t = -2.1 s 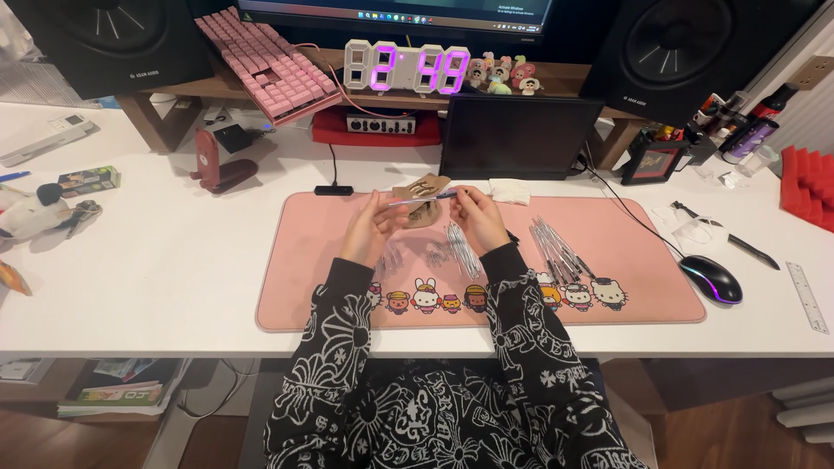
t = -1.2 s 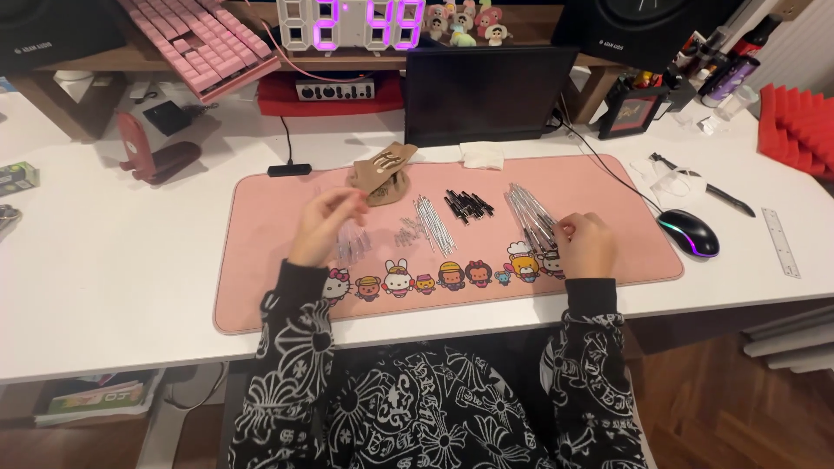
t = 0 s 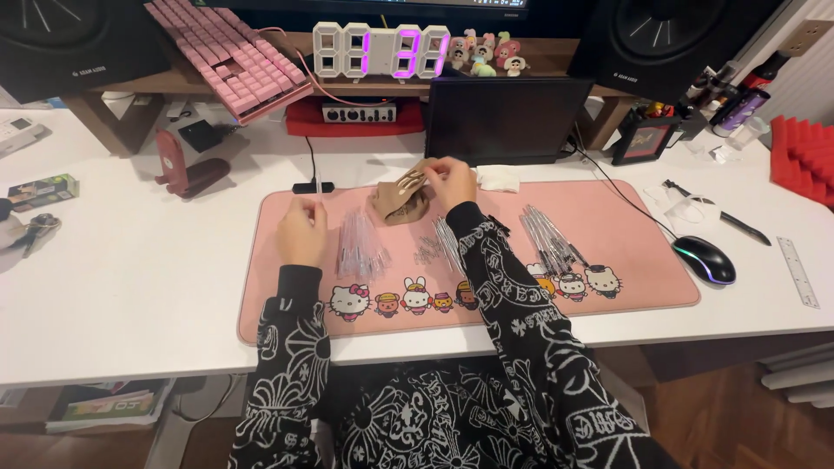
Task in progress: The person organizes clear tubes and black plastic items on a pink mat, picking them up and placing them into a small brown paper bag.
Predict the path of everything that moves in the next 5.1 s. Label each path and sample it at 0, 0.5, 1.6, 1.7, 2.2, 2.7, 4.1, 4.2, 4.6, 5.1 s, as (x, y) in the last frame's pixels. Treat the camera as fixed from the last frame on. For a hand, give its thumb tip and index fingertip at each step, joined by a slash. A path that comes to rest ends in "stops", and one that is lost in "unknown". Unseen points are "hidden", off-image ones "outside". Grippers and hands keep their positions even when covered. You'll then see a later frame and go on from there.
clear pen barrel tube: (318, 195) (370, 189) (409, 188) (415, 183) (414, 183) (413, 172) (402, 193) (402, 196) (388, 192) (363, 190)
left hand: (318, 207)/(315, 211) (373, 187)/(378, 190) (405, 209)/(399, 204) (403, 207)/(401, 204) (407, 209)/(400, 207) (407, 206)/(399, 201) (394, 202)/(396, 196) (405, 205)/(400, 195) (385, 192)/(381, 186) (363, 186)/(377, 186)
right hand: (423, 171)/(427, 168) (440, 174)/(446, 159) (422, 171)/(417, 170) (423, 172)/(416, 172) (418, 173)/(412, 173) (410, 179)/(405, 178) (443, 166)/(440, 160) (443, 166)/(441, 161) (429, 172)/(423, 169) (417, 179)/(414, 174)

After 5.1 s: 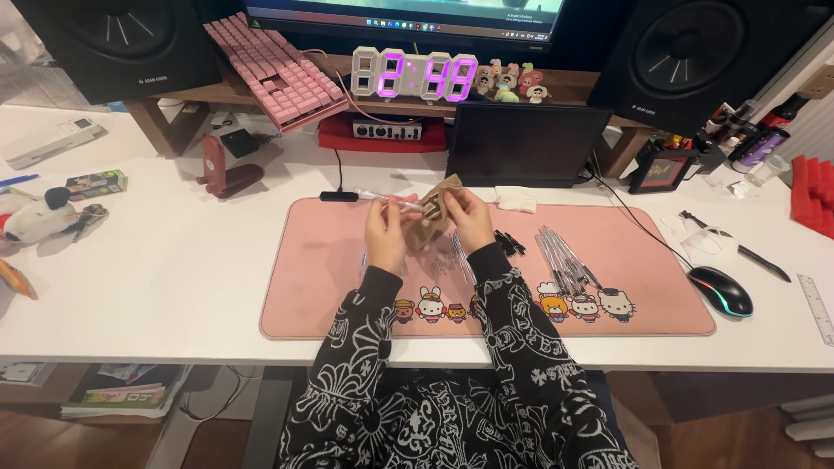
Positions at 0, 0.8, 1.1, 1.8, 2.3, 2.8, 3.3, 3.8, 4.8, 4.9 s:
clear pen barrel tube: (391, 199) (429, 216) (427, 216) (431, 213) (428, 213) (429, 214) (425, 213) (432, 212) (421, 215) (421, 217)
left hand: (391, 195)/(404, 197) (429, 218)/(437, 232) (426, 215)/(433, 230) (429, 221)/(435, 235) (429, 222)/(434, 236) (429, 220)/(437, 232) (427, 217)/(436, 231) (437, 223)/(438, 229) (433, 225)/(427, 221) (433, 222)/(430, 216)

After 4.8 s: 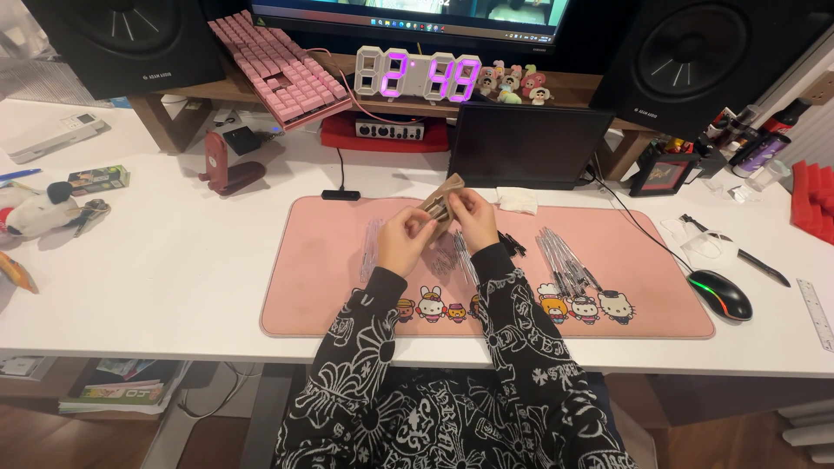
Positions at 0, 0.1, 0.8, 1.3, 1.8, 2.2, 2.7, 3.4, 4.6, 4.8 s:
clear pen barrel tube: (424, 215) (423, 216) (409, 203) (395, 205) (423, 213) (425, 216) (416, 198) (410, 188) (405, 186) (394, 203)
left hand: (435, 224)/(430, 221) (435, 221)/(433, 216) (424, 209)/(423, 200) (388, 195)/(396, 198) (435, 214)/(433, 217) (436, 218)/(435, 225) (408, 204)/(415, 214) (404, 202)/(410, 209) (398, 199)/(409, 208) (390, 199)/(402, 202)
right hand: (447, 194)/(447, 187) (455, 192)/(454, 185) (448, 192)/(448, 187) (455, 189)/(453, 184) (443, 197)/(441, 190) (455, 190)/(452, 187) (467, 184)/(472, 176) (433, 236)/(438, 229) (430, 270)/(434, 261) (433, 247)/(435, 239)

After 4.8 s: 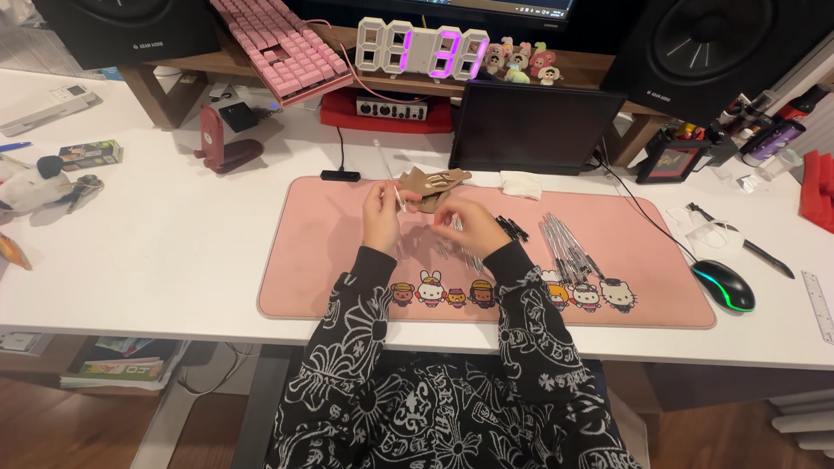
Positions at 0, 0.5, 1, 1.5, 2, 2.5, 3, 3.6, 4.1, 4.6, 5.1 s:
clear pen barrel tube: (394, 186) (396, 180) (402, 184) (402, 185) (402, 185) (402, 184) (405, 185) (407, 184) (410, 189) (413, 192) (414, 194)
small silver pen tip: (433, 227) (458, 184) (462, 184) (462, 183) (462, 183) (461, 183) (452, 189) (451, 190) (450, 193) (453, 190) (455, 188)
left hand: (389, 182)/(402, 186) (402, 179)/(402, 172) (409, 184)/(411, 178) (411, 184)/(413, 180) (408, 183)/(412, 179) (410, 183)/(414, 180) (414, 185)/(418, 180) (416, 186)/(419, 180) (424, 190)/(426, 183) stops
right hand: (432, 232)/(434, 224) (459, 189)/(462, 180) (464, 185)/(464, 182) (466, 184)/(464, 183) (466, 184)/(465, 182) (467, 183)/(466, 181) (456, 188)/(456, 186) stops

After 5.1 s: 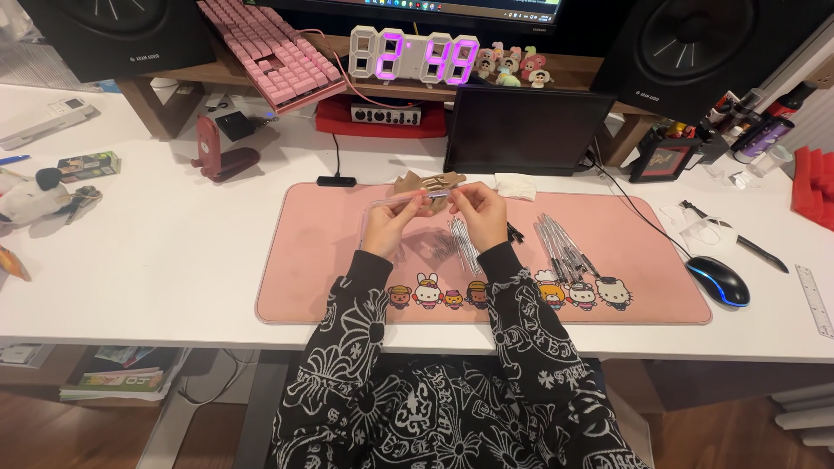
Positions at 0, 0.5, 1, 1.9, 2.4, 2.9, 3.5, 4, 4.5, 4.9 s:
clear pen barrel tube: (410, 198) (409, 197) (406, 196) (405, 196) (405, 197) (409, 202) (448, 197) (452, 201) (449, 215) (443, 282)
small silver pen tip: (451, 191) (448, 190) (444, 189) (443, 189) (443, 191) (447, 192) (477, 177) (477, 179) (462, 191) hidden
left hand: (422, 197)/(425, 188) (417, 193)/(420, 187) (413, 192)/(416, 185) (412, 191)/(415, 184) (414, 194)/(417, 186) (423, 198)/(427, 191) (431, 207)/(435, 203) (437, 217)/(441, 210) (446, 228)/(448, 219) (434, 279)/(439, 277)
right hand: (453, 193)/(453, 189) (449, 195)/(447, 189) (446, 197)/(444, 185) (445, 198)/(443, 184) (444, 199)/(443, 186) (446, 195)/(449, 183) (480, 179)/(481, 169) (480, 180)/(481, 170) (460, 193)/(460, 179) (485, 233)/(484, 230)

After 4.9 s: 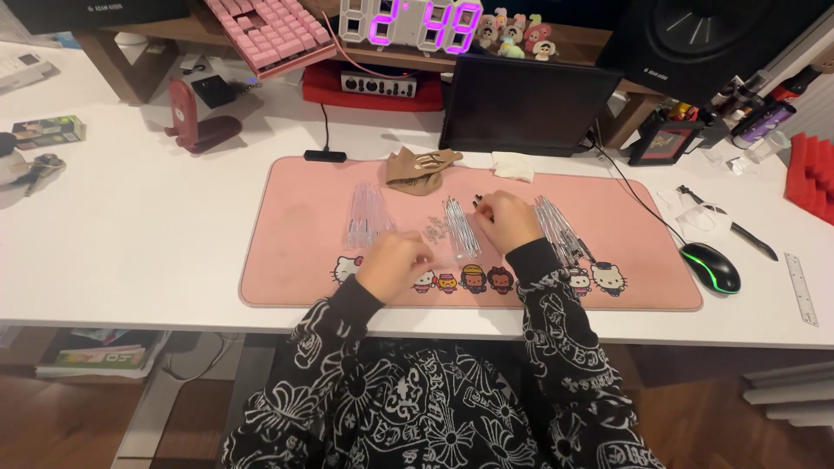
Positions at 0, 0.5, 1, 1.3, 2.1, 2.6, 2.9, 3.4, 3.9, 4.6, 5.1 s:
brown paper bag with slits: (418, 171) (418, 171) (418, 171) (418, 171) (437, 154) (419, 164) (413, 167) (413, 165) stops
white pen ink refill: hidden (469, 217) (456, 175) (440, 164) (424, 149) (430, 162) (432, 163) (437, 159) stops
left hand: (427, 264)/(432, 262) (431, 279)/(430, 267) (437, 228)/(436, 223) (446, 191)/(444, 183) (428, 177)/(427, 174) (430, 185)/(432, 183) (435, 192)/(433, 189) (427, 184)/(426, 180) (431, 186)/(427, 183) stops
right hand: (480, 217)/(480, 213) (476, 218)/(480, 220) (452, 193)/(464, 193) (441, 166)/(440, 166) (457, 157)/(483, 133) (437, 167)/(439, 149) (428, 169)/(428, 164) (427, 168)/(428, 160) (426, 168)/(423, 166) (431, 166)/(426, 162) (434, 165)/(428, 161)

